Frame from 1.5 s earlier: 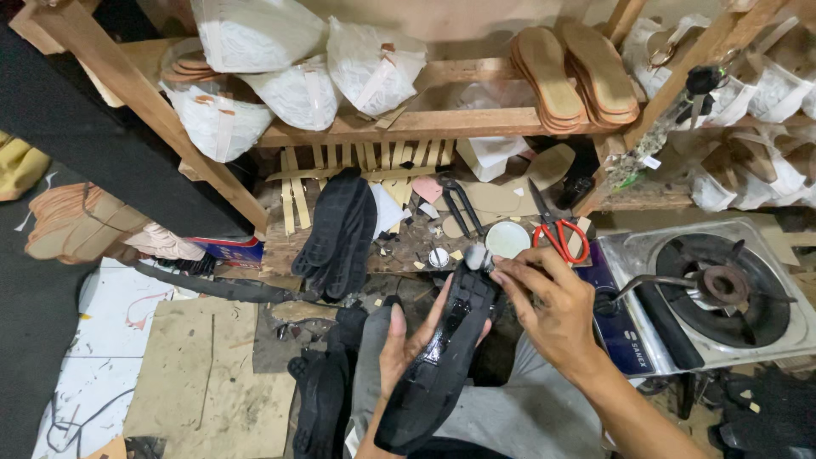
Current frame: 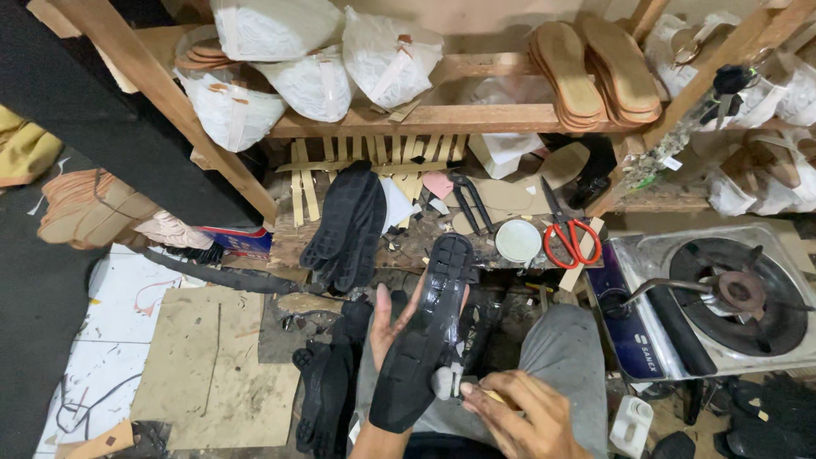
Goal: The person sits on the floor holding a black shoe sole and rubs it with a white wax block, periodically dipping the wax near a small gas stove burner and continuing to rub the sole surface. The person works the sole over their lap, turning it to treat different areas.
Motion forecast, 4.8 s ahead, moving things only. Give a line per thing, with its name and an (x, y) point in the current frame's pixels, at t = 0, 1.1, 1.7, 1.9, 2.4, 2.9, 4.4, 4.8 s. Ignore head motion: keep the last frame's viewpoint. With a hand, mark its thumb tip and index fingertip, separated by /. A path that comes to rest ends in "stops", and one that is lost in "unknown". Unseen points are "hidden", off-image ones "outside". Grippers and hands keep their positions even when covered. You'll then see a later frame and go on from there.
small white-tipped applicator brush: (454, 385) (459, 326) (467, 327) (511, 256) (523, 294) (500, 389) (528, 245) (489, 276)
black rubber shoe sole: (423, 334) (455, 302) (445, 324) (455, 335) (469, 339) outside hidden hidden
black rubber shoe sole: (342, 214) (342, 214) (342, 214) (342, 214) (342, 214) (342, 214) (366, 360) (439, 319)
left hand: (377, 284)/(439, 260) (413, 278)/(459, 252) (420, 315)/(457, 270) (427, 332)/(471, 286) (443, 331)/(483, 292) (652, 456)/(662, 427) (343, 342)/(366, 325) (417, 304)/(443, 275)
right hand: (464, 393)/(466, 379) (473, 347)/(476, 338) (489, 337)/(487, 322) (528, 278)/(530, 262) (536, 320)/(538, 304) (517, 421)/(523, 400) (527, 245)/(527, 237) (497, 294)/(500, 275)

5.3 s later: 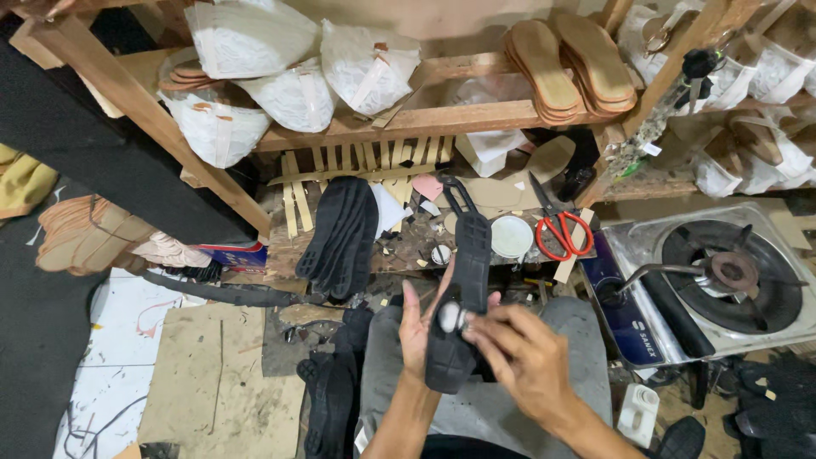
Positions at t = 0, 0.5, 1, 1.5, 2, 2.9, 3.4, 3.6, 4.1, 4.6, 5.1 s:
small white-tipped applicator brush: (456, 319) (462, 303) (442, 357) (467, 345) (488, 309) (522, 242) (469, 297) (450, 335) (472, 290) (473, 278) (495, 276)
black rubber shoe sole: (459, 303) (464, 305) (450, 294) (442, 291) (447, 300) (416, 354) (436, 350) (442, 344) (442, 355) (439, 366) (430, 362)
left hand: (402, 284)/(462, 256) (403, 278)/(467, 252) (421, 279)/(443, 248) (411, 278)/(447, 253) (413, 290)/(455, 261) (392, 306)/(436, 284) (397, 290)/(450, 264) (399, 289)/(454, 260) (398, 293)/(462, 269) (393, 302)/(460, 276) (380, 305)/(446, 272)
right hand: (472, 329)/(473, 312) (471, 332)/(474, 314) (456, 370)/(457, 352) (483, 366)/(483, 349) (499, 342)/(502, 324) (517, 240)/(516, 235) (484, 311)/(484, 293) (470, 346)/(471, 327) (483, 316)/(485, 298) (493, 294)/(494, 276) (513, 290)/(513, 270)

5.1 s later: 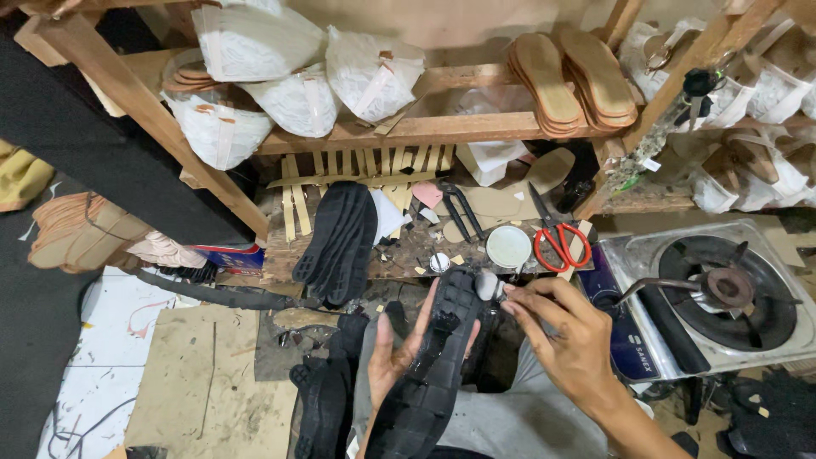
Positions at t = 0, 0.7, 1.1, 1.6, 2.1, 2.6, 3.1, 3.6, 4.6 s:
small white-tipped applicator brush: (493, 287) (458, 368) (491, 288) (480, 326) (454, 337) (437, 370) (504, 269) (510, 257) (460, 364)
black rubber shoe sole: (426, 372) (419, 361) (435, 331) (447, 314) (458, 309) (445, 318) (447, 336) (450, 347) (445, 306)
left hand: (378, 313)/(444, 281) (375, 308)/(437, 284) (405, 320)/(442, 291) (413, 316)/(453, 269) (426, 300)/(457, 260) (416, 310)/(451, 266) (409, 345)/(459, 285) (404, 352)/(464, 301) (416, 301)/(427, 255)
right hand: (511, 301)/(512, 281) (471, 388)/(474, 371) (510, 306)/(511, 291) (488, 355)/(493, 342) (474, 361)/(475, 346) (461, 373)/(463, 360) (515, 291)/(520, 280) (525, 280)/(523, 261) (480, 390)/(473, 369)

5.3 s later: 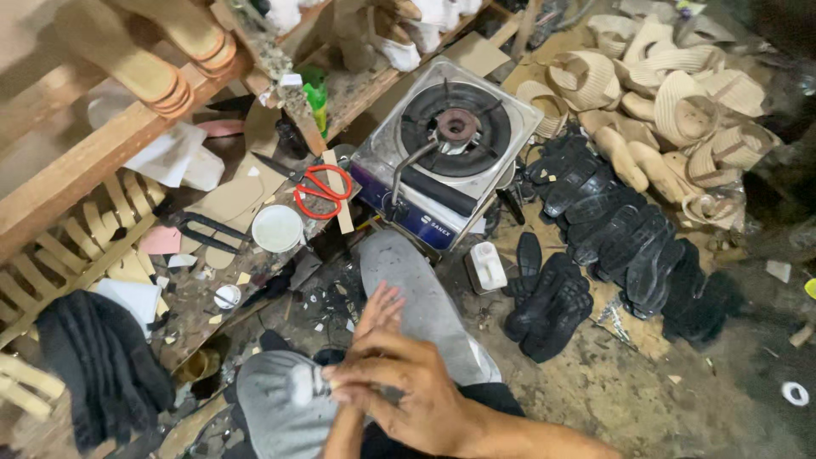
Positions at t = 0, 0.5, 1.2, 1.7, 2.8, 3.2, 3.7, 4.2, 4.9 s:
small white-tipped applicator brush: (311, 382) (314, 352) (291, 222) (278, 233) (243, 372) (250, 416) (253, 424) (260, 362) (255, 229)
black rubber shoe sole: (84, 363) (90, 370) outside (281, 395) (255, 345) (252, 336) (246, 340) (229, 345) (253, 373)
left hand: (390, 311)/(381, 278) (105, 400)/(47, 410) outside (246, 412)/(242, 373) (165, 387)/(209, 304) (177, 371)/(199, 307) (192, 356)/(190, 316) (175, 376)/(206, 310) (205, 397)/(220, 332)
right hand: (342, 395)/(334, 377) (336, 354)/(325, 340) (294, 225)/(292, 215) (282, 238)/(279, 227) (275, 377)/(258, 365) (284, 421)/(261, 413) (290, 418)/(263, 411) (291, 367)/(279, 357) (282, 233)/(273, 217)

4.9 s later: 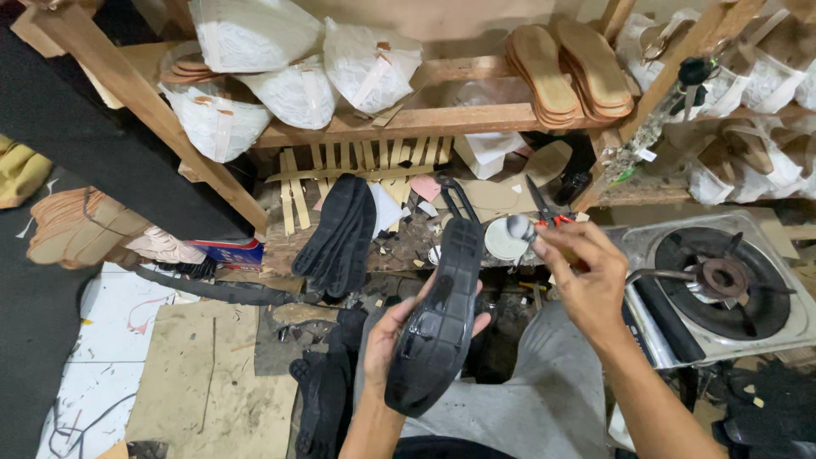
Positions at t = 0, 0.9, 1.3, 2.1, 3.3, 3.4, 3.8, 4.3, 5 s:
small white-tipped applicator brush: (524, 229) (464, 286) (449, 315) (465, 271) (468, 301) (454, 347) (479, 286) (454, 349) (439, 329)
black rubber shoe sole: (436, 319) (427, 341) (432, 343) (429, 360) (421, 343) (417, 340) (437, 308) (433, 293) (450, 299)
left hand: (412, 306)/(446, 275) (391, 283)/(447, 257) (390, 285)/(456, 258) (388, 296)/(455, 269) (378, 290)/(438, 260) (377, 290)/(430, 263) (411, 290)/(446, 270) (405, 281)/(432, 252) (424, 282)/(453, 251)
right hand: (541, 247)/(544, 231) (483, 305)/(484, 287) (468, 334)/(471, 317) (486, 288)/(488, 271) (482, 331)/(487, 316) (468, 366)/(470, 349) (498, 303)/(497, 288) (461, 381)/(465, 367) (458, 351)/(458, 335)

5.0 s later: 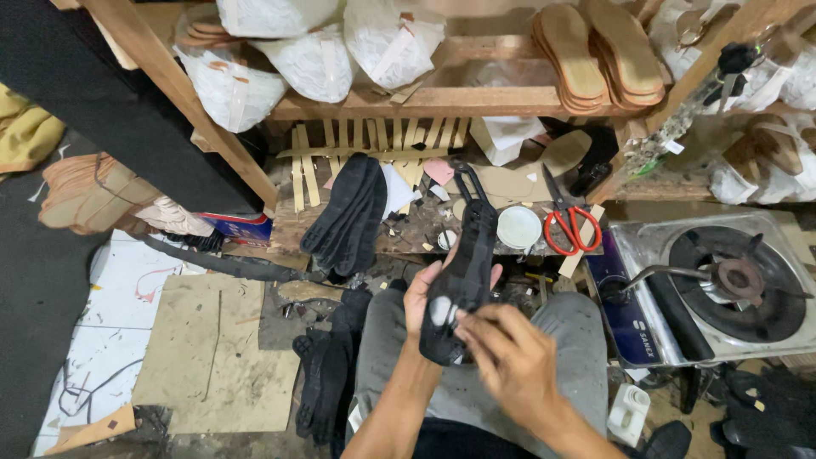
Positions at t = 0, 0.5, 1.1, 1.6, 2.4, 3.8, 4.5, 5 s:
small white-tipped applicator brush: (447, 312) (436, 340) (443, 350) (496, 260) (494, 267) (517, 333) (535, 235) (523, 232)
black rubber shoe sole: (459, 284) (453, 285) (442, 285) (453, 302) (454, 328) hidden hidden hidden
black rubber shoe sole: (342, 205) (342, 205) (342, 205) (342, 205) (342, 205) (342, 205) (334, 200) (362, 341)
left hand: (434, 265)/(464, 236) (424, 256)/(460, 233) (419, 266)/(450, 242) (421, 295)/(465, 251) (415, 329)/(470, 276) (353, 330)/(352, 301) (330, 221)/(302, 189) (323, 313)/(353, 294)
right hand: (465, 335)/(467, 319) (453, 352)/(454, 336) (470, 352)/(472, 339) (502, 290)/(506, 274) (519, 280)/(519, 263) (523, 353)/(525, 334) (537, 239)/(542, 232) (523, 236)/(523, 229)

